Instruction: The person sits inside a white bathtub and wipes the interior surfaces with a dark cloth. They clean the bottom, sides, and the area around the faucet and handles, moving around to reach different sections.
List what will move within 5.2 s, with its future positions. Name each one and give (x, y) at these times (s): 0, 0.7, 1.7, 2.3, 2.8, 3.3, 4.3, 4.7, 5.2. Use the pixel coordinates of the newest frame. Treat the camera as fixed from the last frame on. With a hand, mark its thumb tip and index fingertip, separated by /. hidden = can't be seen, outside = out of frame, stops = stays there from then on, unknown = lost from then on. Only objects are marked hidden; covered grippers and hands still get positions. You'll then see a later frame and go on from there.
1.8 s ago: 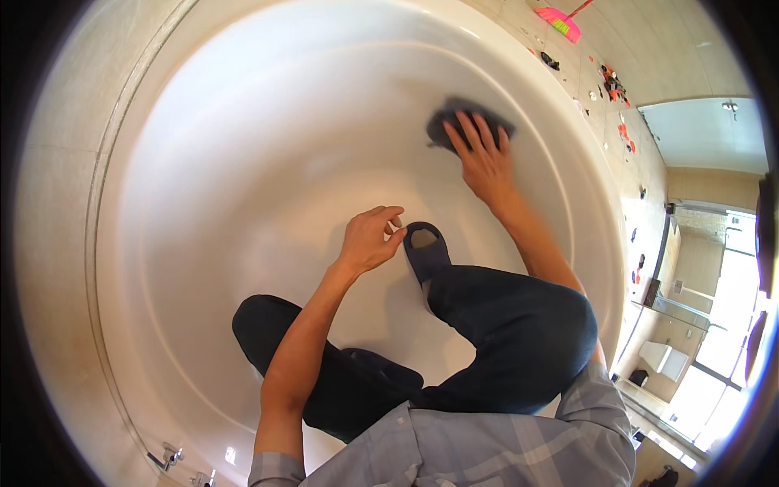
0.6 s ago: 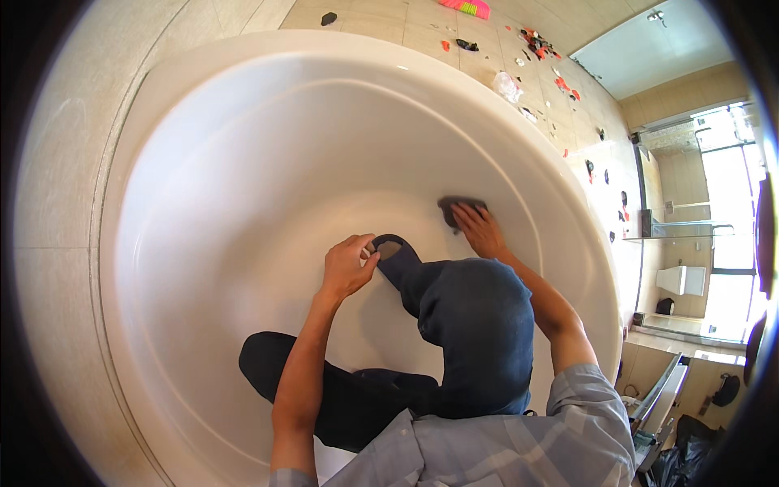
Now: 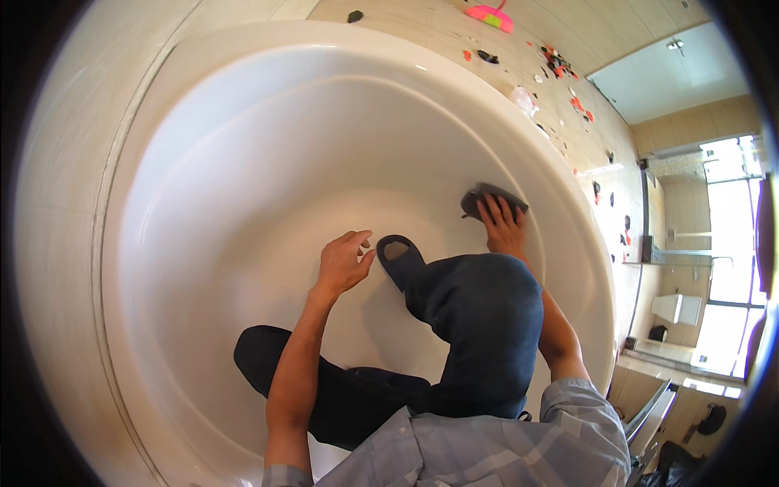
dark gray-blue cleaning cloth: (492, 202) (451, 116) (260, 79) (158, 333) (225, 470) (228, 467) outside outside outside
left hand: (372, 253)/(371, 236) (361, 261)/(359, 243) (237, 284)/(226, 276) (220, 459)/(217, 461) outside outside outside outside outside
right hand: (494, 220)/(480, 200) (442, 149)/(435, 117) (250, 102)/(250, 71) (179, 345)/(151, 336) (249, 470)/(231, 478) (247, 459)/(231, 475) outside outside outside

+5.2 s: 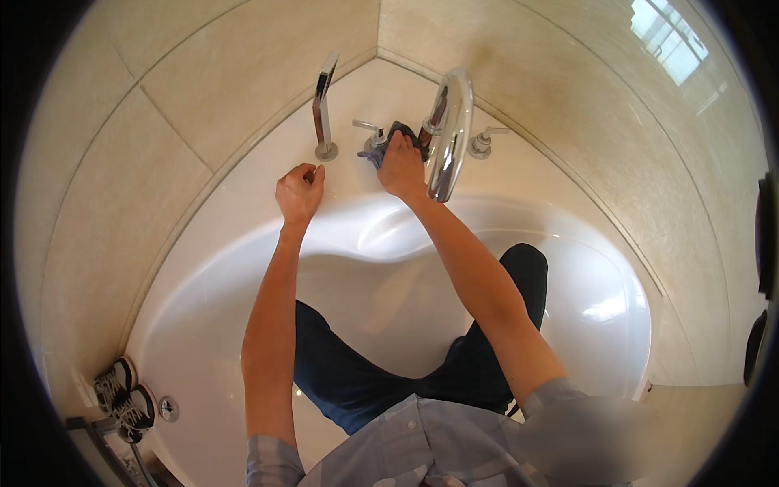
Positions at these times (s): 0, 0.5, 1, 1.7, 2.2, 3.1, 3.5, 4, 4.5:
dark gray-blue cleaning cloth: (397, 142) (388, 166) (452, 142) (503, 160) (468, 122) (441, 127) (393, 90) (366, 83) (323, 119)
left hand: (320, 167)/(313, 173) (366, 160)/(359, 162) (395, 169)/(390, 165) (407, 172)/(400, 168) (452, 183)/(448, 179) (443, 175)/(438, 176) (421, 173)/(416, 176) (411, 186)/(410, 181) (417, 178)/(417, 177)
right hand: (389, 159)/(396, 140) (379, 188)/(388, 162) (435, 159)/(440, 139) (496, 171)/(495, 152) (471, 140)/(462, 117) (434, 136)/(416, 119) (388, 100)/(385, 83) (362, 88)/(360, 76) (322, 131)/(303, 124)

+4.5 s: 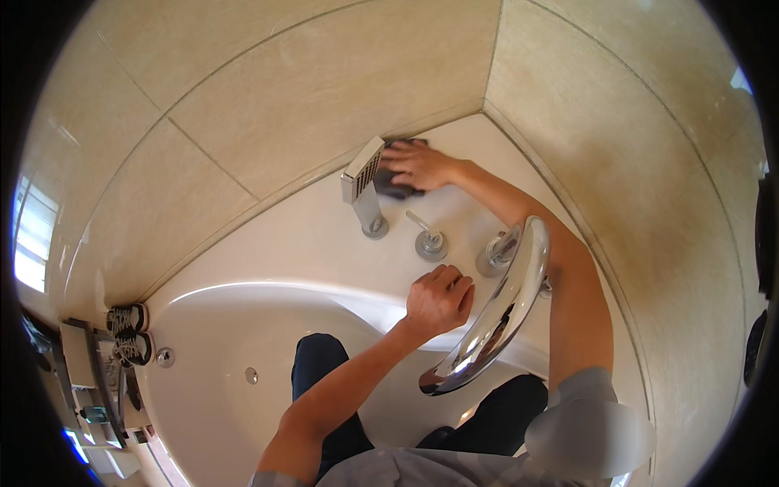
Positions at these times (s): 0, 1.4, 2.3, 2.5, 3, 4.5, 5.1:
dark gray-blue cleaning cloth: (399, 168) (529, 184) (469, 266) (458, 235) (407, 262) (348, 177) (235, 240)
left hand: (467, 286)/(465, 287) (470, 274)/(466, 276) (442, 257)/(439, 252) (371, 242)/(368, 238) (369, 236)/(365, 227) (289, 225)/(289, 217) (192, 279)/(193, 275)
right hand: (393, 182)/(377, 166) (531, 215)/(524, 193) (464, 284)/(465, 263) (455, 252)/(471, 222) (398, 283)/(401, 251) (325, 179)/(352, 160) (214, 256)/(231, 228)

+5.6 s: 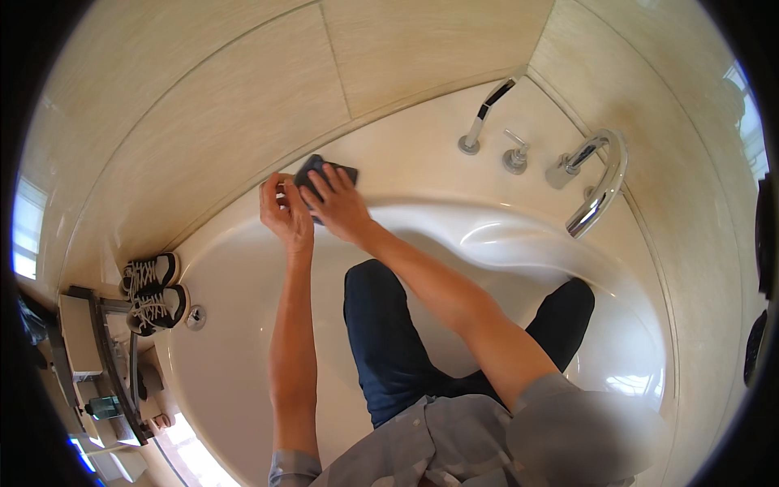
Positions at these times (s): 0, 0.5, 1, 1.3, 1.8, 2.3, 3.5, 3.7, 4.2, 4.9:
dark gray-blue cleaning cloth: (324, 181) (480, 194) (438, 187) (519, 201) (512, 185) (589, 227) (580, 222) (608, 168) (588, 206) (590, 197)
left hand: (286, 180)/(281, 171) (381, 152)/(381, 143) (371, 152)/(371, 141) (392, 155)/(397, 143) (489, 161)/(489, 152) (485, 163)/(485, 155) (566, 194)/(570, 188) (559, 189)/(563, 181) (561, 190)/(563, 182) (569, 193)/(571, 186)
right hand: (312, 214)/(305, 188) (467, 212)/(471, 186) (430, 206)/(428, 182) (515, 217)/(524, 195) (509, 196)/(515, 180) (581, 230)/(590, 219) (586, 233)/(592, 216) (598, 180)/(601, 167) (579, 219)/(580, 206) (584, 203)/(591, 196)

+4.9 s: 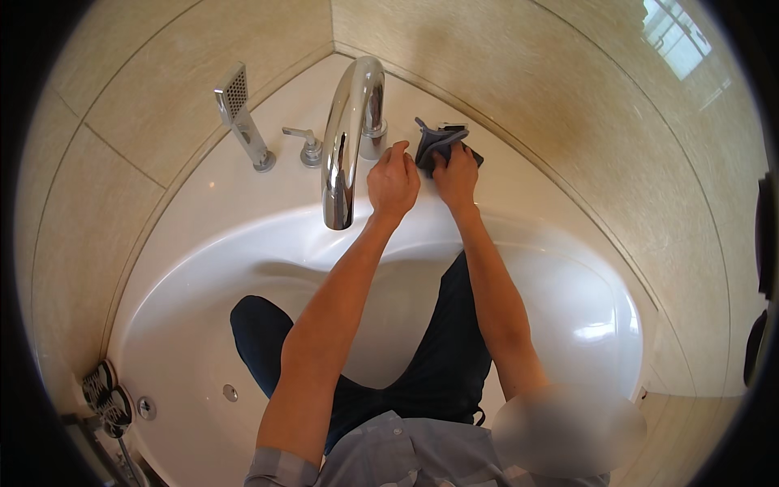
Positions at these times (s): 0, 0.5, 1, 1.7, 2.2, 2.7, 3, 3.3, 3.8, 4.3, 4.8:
dark gray-blue cleaning cloth: (443, 146) (438, 161) (386, 127) (371, 99) (353, 146) (358, 155) (366, 135) (379, 76) (380, 137) (321, 124) (306, 139)
left hand: (405, 155)/(405, 145) (394, 157)/(394, 149) (345, 166)/(341, 161) (350, 174)/(343, 160) (348, 173)/(344, 170) (351, 171)/(346, 159) (350, 166)/(347, 157) (317, 174)/(315, 166) (269, 173)/(265, 172) (272, 174)/(267, 173) (290, 176)/(286, 172)
right hand: (438, 156)/(445, 144) (439, 169)/(443, 163) (362, 154)/(360, 131) (351, 107)/(363, 89) (334, 154)/(329, 150) (344, 161)/(342, 162) (351, 108)/(347, 97) (373, 73)/(375, 59) (380, 161)/(385, 135) (305, 158)/(328, 117) (308, 138)/(298, 132)

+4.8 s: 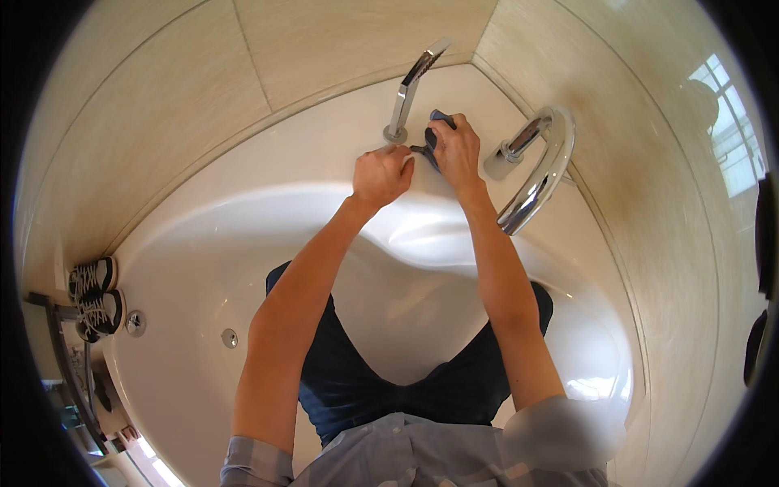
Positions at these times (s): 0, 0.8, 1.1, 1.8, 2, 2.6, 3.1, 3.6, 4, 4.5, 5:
dark gray-blue cleaning cloth: (437, 135) (435, 130) (447, 163) (437, 166) (433, 174) (394, 134) (353, 157) (394, 123) (386, 155) (448, 207) (410, 234)
left hand: (410, 161)/(406, 155) (417, 166)/(414, 159) (417, 165)/(414, 158) (392, 146)/(388, 143) (361, 140)/(355, 137) (369, 146)/(363, 142) (331, 134)/(328, 131) (323, 138)/(322, 132) (335, 137)/(332, 131) (354, 139)/(349, 129) (368, 203)/(374, 212)
right hand: (438, 134)/(432, 125) (445, 126)/(454, 118) (451, 170)/(460, 156) (434, 167)/(462, 156) (437, 172)/(462, 153) (395, 142)/(414, 119) (359, 160)/(363, 154) (367, 147)/(372, 146) (391, 169)/(380, 154) (457, 222)/(449, 200) (429, 224)/(407, 221)

